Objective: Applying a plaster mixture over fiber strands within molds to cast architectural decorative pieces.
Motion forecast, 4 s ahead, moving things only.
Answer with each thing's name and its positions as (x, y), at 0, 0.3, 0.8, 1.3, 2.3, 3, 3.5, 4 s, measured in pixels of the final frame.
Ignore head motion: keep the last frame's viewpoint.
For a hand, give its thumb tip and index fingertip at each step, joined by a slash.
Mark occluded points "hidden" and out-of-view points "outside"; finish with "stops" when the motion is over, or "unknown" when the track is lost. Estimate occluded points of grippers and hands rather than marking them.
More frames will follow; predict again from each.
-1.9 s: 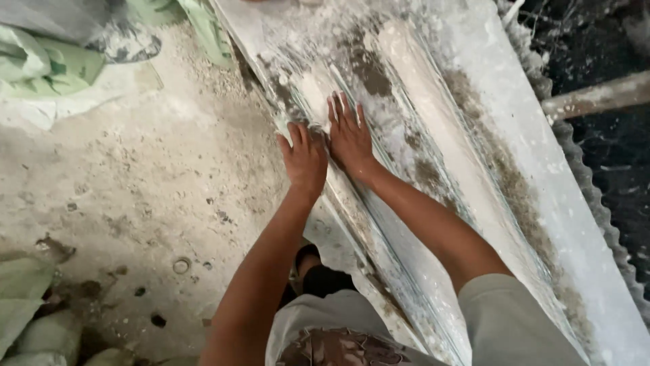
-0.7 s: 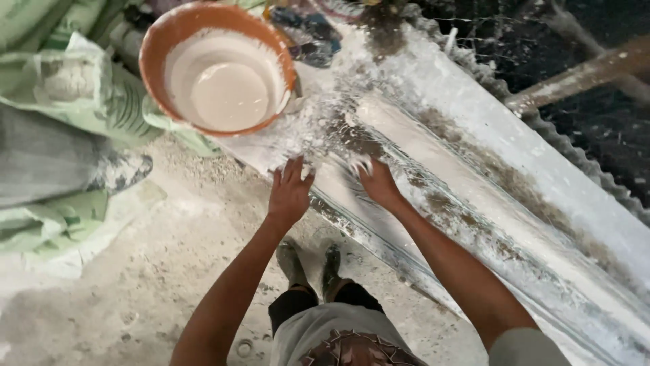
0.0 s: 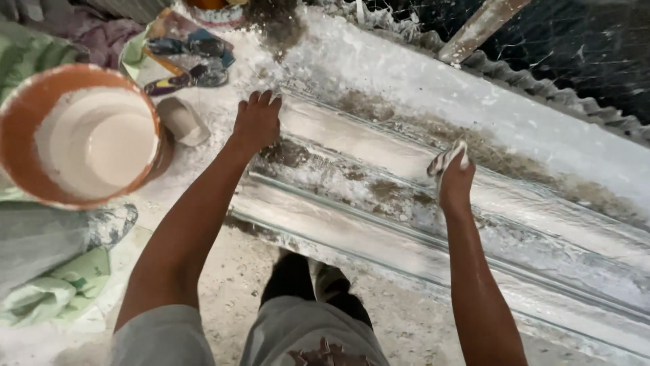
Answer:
left hand: (274, 122)/(276, 99) (272, 104)/(278, 92) (261, 103)/(267, 102) (248, 83)/(270, 87) (410, 157)/(431, 163) (510, 183)/(520, 180) (495, 202)/(499, 198) (372, 143)/(385, 145)
right hand: (454, 148)/(443, 161) (419, 142)/(425, 139) (324, 134)/(326, 119) (303, 125)/(322, 107) (451, 206)/(480, 191) (540, 246)/(571, 233) (544, 226)/(556, 220) (462, 200)/(476, 176)

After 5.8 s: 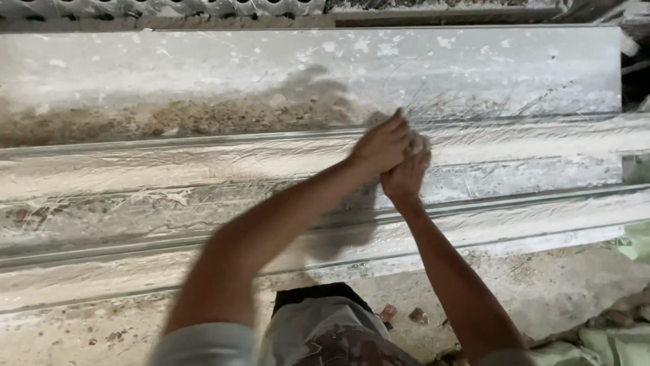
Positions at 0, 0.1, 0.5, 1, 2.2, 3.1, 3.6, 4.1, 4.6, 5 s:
left hand: (385, 134)/(396, 134) (349, 160)/(357, 155) (224, 144)/(243, 133) (333, 132)/(351, 124) (374, 153)/(376, 142) (433, 123)/(456, 118) (507, 135)/(519, 129) (417, 136)/(433, 120) (511, 125)/(535, 121) (618, 107)/(623, 99)
right hand: (385, 158)/(409, 135) (364, 158)/(380, 136) (361, 152)/(376, 123) (415, 155)/(435, 132) (483, 145)/(488, 131) (510, 130)/(517, 120) (502, 146)/(511, 131) (513, 144)/(533, 126) (579, 149)/(597, 131) (643, 141)/outside

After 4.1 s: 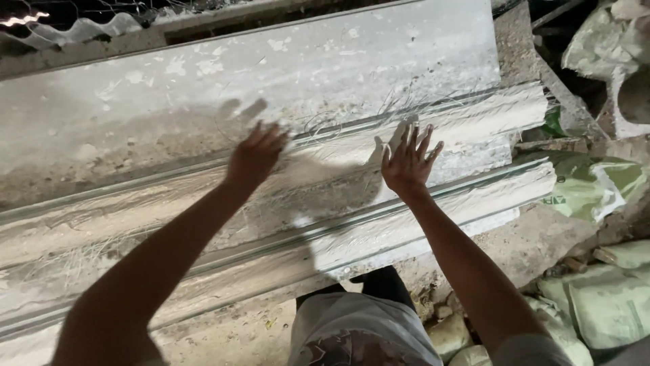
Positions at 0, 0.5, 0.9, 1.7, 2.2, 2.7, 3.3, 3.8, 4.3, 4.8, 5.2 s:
left hand: (276, 155)/(288, 134) (394, 117)/(422, 107) (506, 77)/(514, 66) (399, 158)/(384, 151) (449, 136)/(432, 139) (481, 127)/(459, 127) (515, 107)/(509, 99) (505, 104)/(497, 104) (458, 122)/(434, 116) (513, 121)/(496, 112) (518, 127)/(505, 122)
right hand: (381, 148)/(402, 123) (460, 138)/(478, 114) (534, 114)/(552, 91) (518, 102)/(523, 88) (491, 107)/(498, 94) (519, 95)/(514, 89) (513, 100)/(501, 93) (527, 97)/(527, 79) (510, 107)/(504, 90) (500, 91)/(499, 79) (509, 96)/(510, 83)

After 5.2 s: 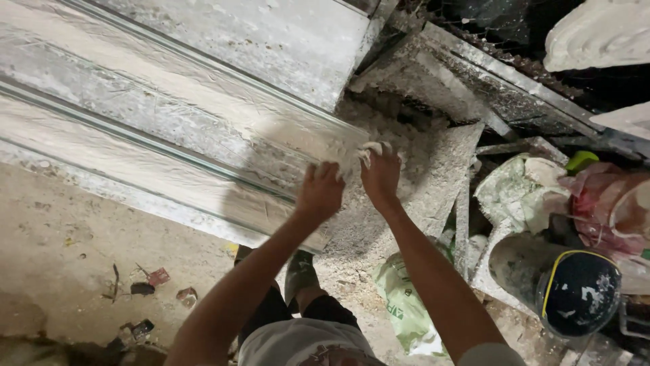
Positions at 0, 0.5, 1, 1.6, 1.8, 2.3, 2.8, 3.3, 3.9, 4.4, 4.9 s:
left hand: (341, 185)/(338, 174) (315, 180)/(314, 175) (297, 163)/(290, 161) (257, 131)/(248, 127) (242, 123)/(233, 117) (103, 54)/(95, 49) outside (19, 50)/(16, 46) outside outside outside
right hand: (361, 158)/(368, 147) (356, 162)/(361, 147) (304, 150)/(290, 118) (253, 113)/(237, 83) (234, 104)/(217, 73) (110, 44)/(94, 13) (29, 9)/outside (95, 62)/(91, 34) outside outside outside

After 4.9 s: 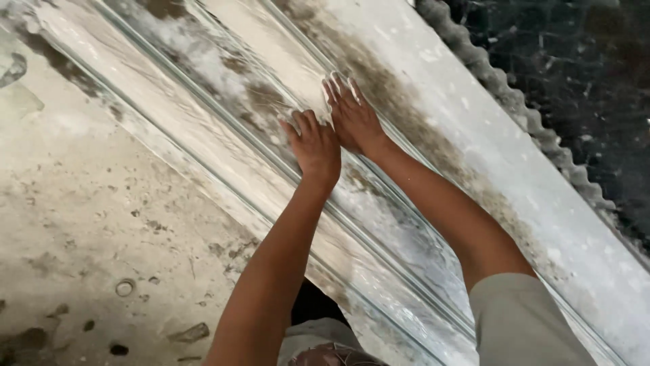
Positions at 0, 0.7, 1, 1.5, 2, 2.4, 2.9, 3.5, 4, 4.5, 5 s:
left hand: (326, 145)/(315, 132) (185, 11)/outside outside outside (203, 75)/(191, 67) (318, 240)/(308, 233) (414, 352)/(402, 344) outside outside outside outside
right hand: (333, 117)/(327, 85) outside outside outside (307, 130)/(341, 106) (412, 232)/(443, 212) (512, 310)/(541, 294) outside outside outside outside

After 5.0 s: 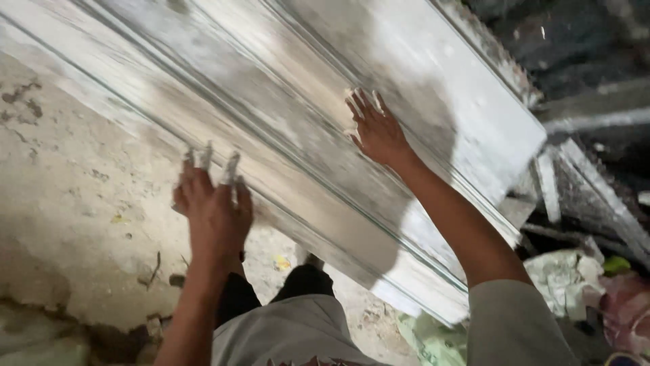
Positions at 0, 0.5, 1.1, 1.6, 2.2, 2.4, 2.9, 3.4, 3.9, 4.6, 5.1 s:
left hand: (241, 182)/(237, 163) (39, 73)/(19, 35) outside outside outside outside outside outside outside outside outside
right hand: (351, 134)/(351, 104) outside outside outside outside outside outside outside outside outside outside

